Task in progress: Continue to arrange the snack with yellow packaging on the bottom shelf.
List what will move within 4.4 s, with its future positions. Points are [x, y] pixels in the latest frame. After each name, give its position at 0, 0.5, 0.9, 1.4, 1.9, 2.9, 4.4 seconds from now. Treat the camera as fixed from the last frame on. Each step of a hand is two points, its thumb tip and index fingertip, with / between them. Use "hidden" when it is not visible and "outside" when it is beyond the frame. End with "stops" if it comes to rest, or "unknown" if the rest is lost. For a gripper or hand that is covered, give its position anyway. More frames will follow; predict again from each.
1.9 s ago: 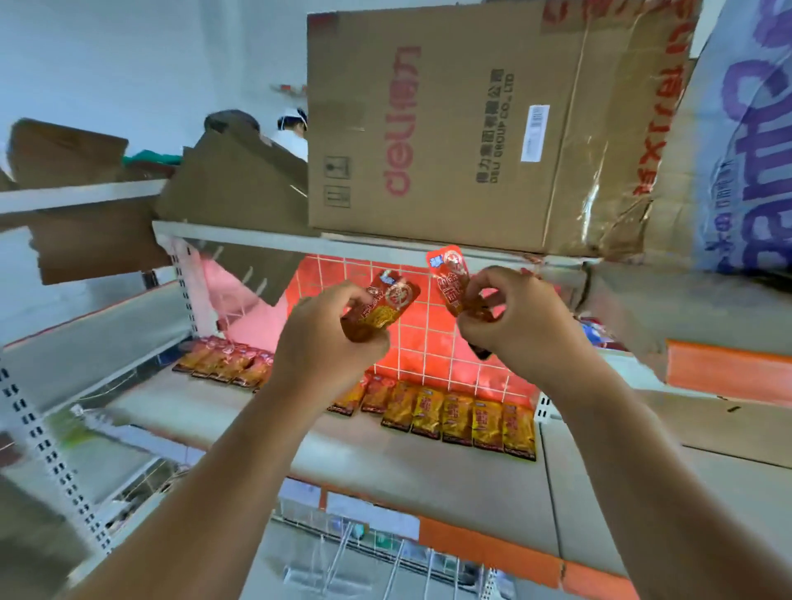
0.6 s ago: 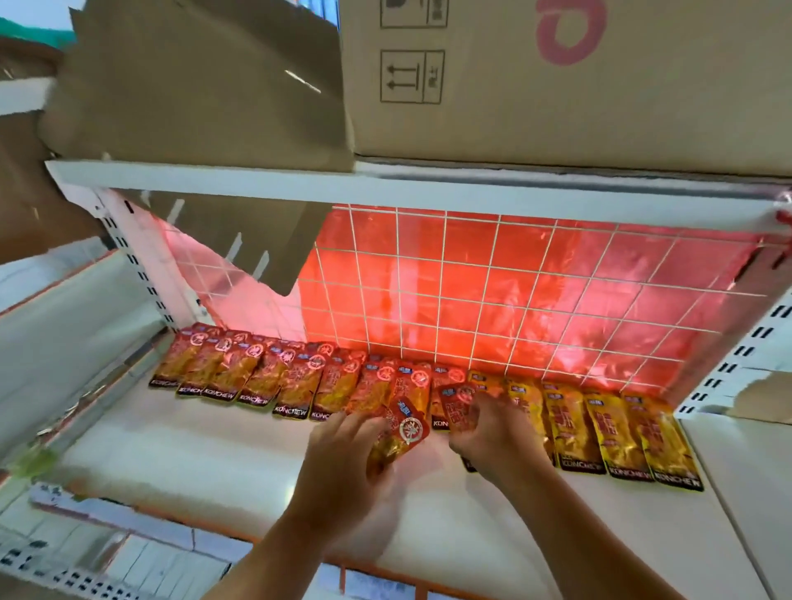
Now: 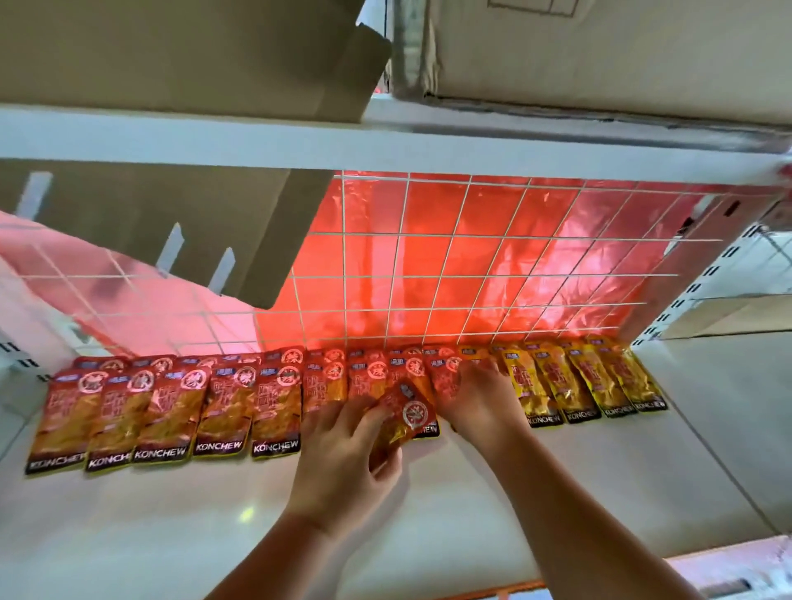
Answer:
red snack packet: [400, 421] [402, 420] [404, 420] [394, 415] [231, 415] [44, 416] [20, 455]
left hand: [393, 450]/[387, 416] [395, 452]/[388, 418] [395, 450]/[388, 418] [394, 445]/[382, 413] [249, 443]/[224, 411] [81, 424]/[37, 409] [176, 430]/[150, 402]
right hand: [424, 378]/[450, 380] [449, 403]/[453, 374] [454, 426]/[440, 365] [452, 421]/[439, 365] [302, 407]/[305, 364] [197, 414]/[200, 377] [307, 433]/[307, 387]

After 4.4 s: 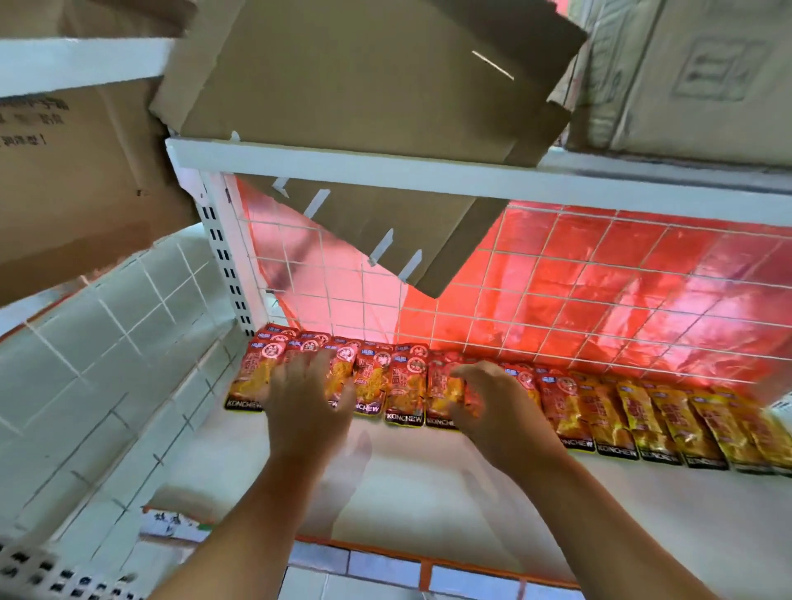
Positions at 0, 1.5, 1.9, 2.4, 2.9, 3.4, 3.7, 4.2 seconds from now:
red snack packet: [256, 375] [259, 359] [260, 359] [262, 359] [259, 358] [254, 375] stops
left hand: [347, 383]/[329, 360] [283, 388]/[272, 353] [278, 387]/[268, 355] [278, 389]/[269, 359] [282, 386]/[272, 353] [325, 414]/[326, 380] [327, 418]/[332, 393] [328, 418]/[332, 393]
right hand: [449, 404]/[449, 369] [280, 381]/[294, 349] [278, 381]/[297, 347] [281, 383]/[295, 347] [307, 374]/[325, 338] [371, 416]/[383, 385] [359, 431]/[365, 391] [354, 421]/[351, 387]

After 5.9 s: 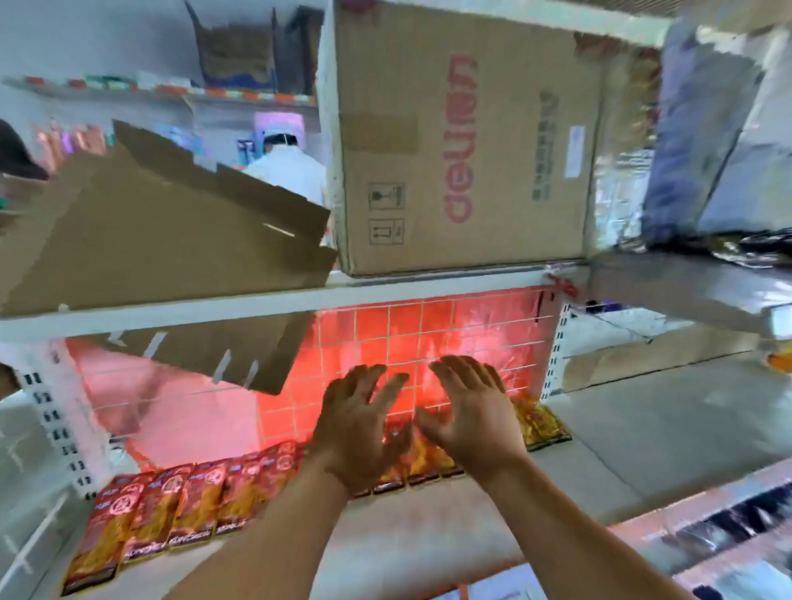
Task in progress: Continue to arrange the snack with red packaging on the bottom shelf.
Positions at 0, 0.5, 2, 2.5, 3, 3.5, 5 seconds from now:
red snack packet: hidden hidden [761, 260] [737, 252] [710, 269] [712, 268] [582, 273]
red snack packet: hidden hidden outside outside outside [786, 262] [622, 245]
left hand: [409, 424]/[403, 378] outside outside/[761, 257] [760, 257]/[732, 246] [733, 274]/[698, 262] [733, 275]/[707, 263] [593, 311]/[578, 275]
right hand: [417, 410]/[432, 369] outside outside outside [777, 269]/[773, 258] [785, 269]/[768, 258] [631, 289]/[621, 261]

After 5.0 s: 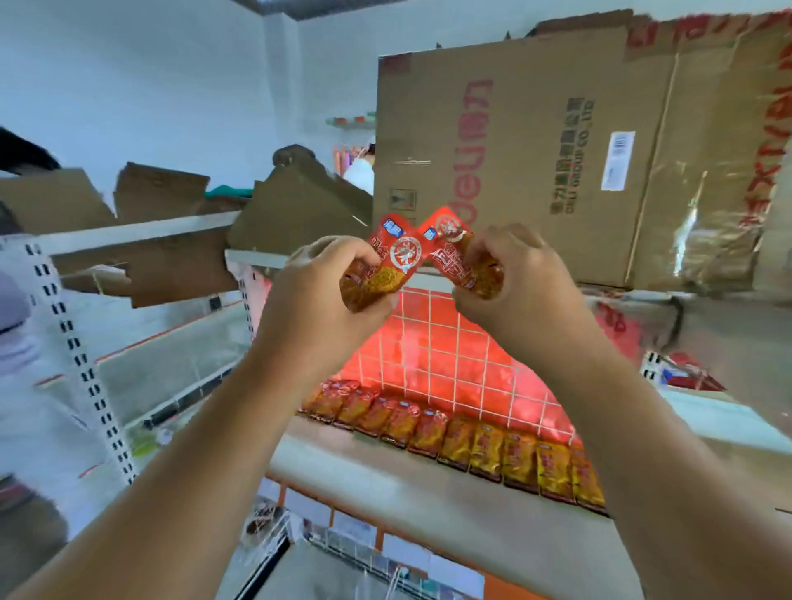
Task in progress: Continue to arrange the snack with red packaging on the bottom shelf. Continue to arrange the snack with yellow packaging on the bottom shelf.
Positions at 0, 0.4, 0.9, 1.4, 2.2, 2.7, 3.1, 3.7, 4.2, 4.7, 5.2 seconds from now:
red snack packet: [381, 264] [295, 296] [287, 318] [266, 349] [251, 362] [249, 360] [249, 361] [251, 362] [252, 361] [246, 360] [239, 369]
red snack packet: [460, 254] [365, 297] [336, 325] [306, 358] [271, 367] [270, 370] [265, 371] [263, 379] [264, 382] [257, 374] [258, 377]
left hand: [393, 297]/[376, 264] [313, 322]/[292, 298] [293, 340]/[281, 323] [278, 367]/[263, 352] [267, 386]/[266, 377] [260, 389]/[265, 382] [260, 389]/[267, 385] [261, 390]/[269, 386] [261, 390]/[269, 386] [262, 390]/[268, 375] [319, 391]/[330, 371]
right hand: [461, 294]/[468, 269] [373, 327]/[376, 309] [332, 350]/[340, 338] [305, 381]/[315, 371] [274, 388]/[287, 386] [271, 385]/[296, 383] [267, 381]/[294, 384] [267, 407]/[282, 382] [269, 403]/[290, 380] [269, 386]/[290, 367] [329, 399]/[350, 376]

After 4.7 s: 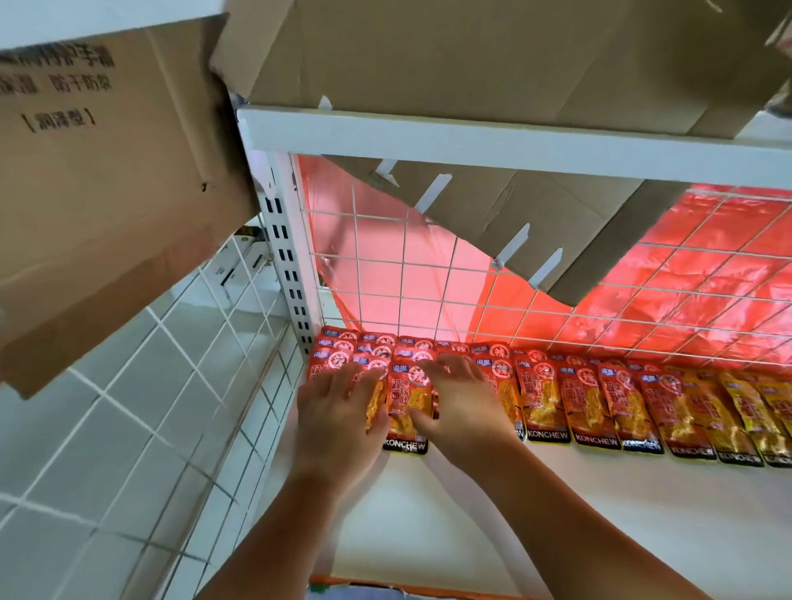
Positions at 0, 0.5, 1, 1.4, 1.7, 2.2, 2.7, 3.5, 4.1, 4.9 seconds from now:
red snack packet: [370, 381] [355, 390] stops
left hand: [379, 406]/[372, 374] [598, 432]/[583, 378] unknown
right hand: [406, 404]/[417, 354] [613, 437]/[618, 378] unknown

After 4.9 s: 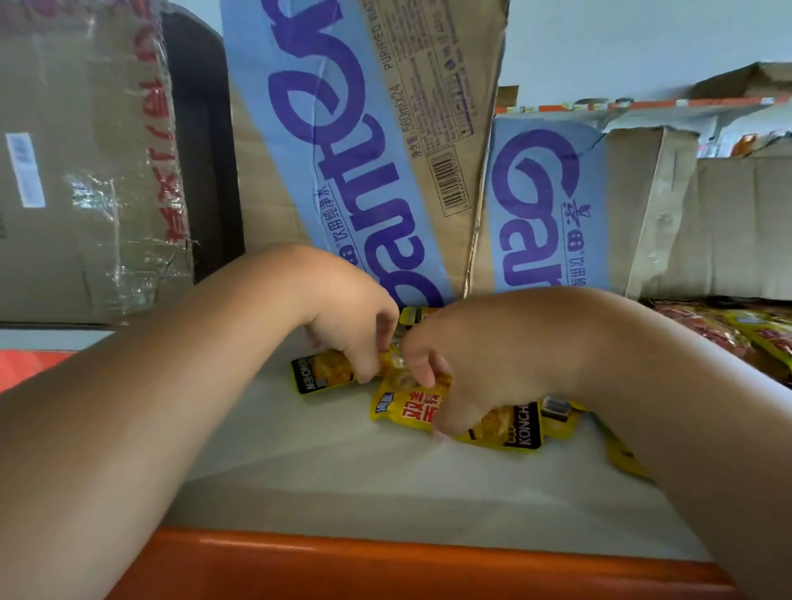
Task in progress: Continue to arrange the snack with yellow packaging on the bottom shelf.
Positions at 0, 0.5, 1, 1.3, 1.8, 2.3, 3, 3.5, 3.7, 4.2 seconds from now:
yellow snack packet: [346, 367] [350, 314] outside outside outside [7, 524] [110, 559] [74, 531] [83, 526] [90, 523]
yellow snack packet: [455, 412] [428, 289] outside outside outside [80, 527] [151, 572] [98, 564] stops
left hand: [372, 391]/[382, 356] [331, 348]/[356, 306] outside outside outside outside [72, 597]/[90, 551] [51, 546]/[68, 513] [58, 541]/[76, 512] [71, 544]/[80, 515]
right hand: [408, 387]/[402, 376] [430, 312]/[422, 287] outside outside outside [64, 541]/[72, 531] [133, 583]/[143, 573] [79, 577]/[95, 562] [77, 585]/[94, 573] [74, 578]/[97, 564]

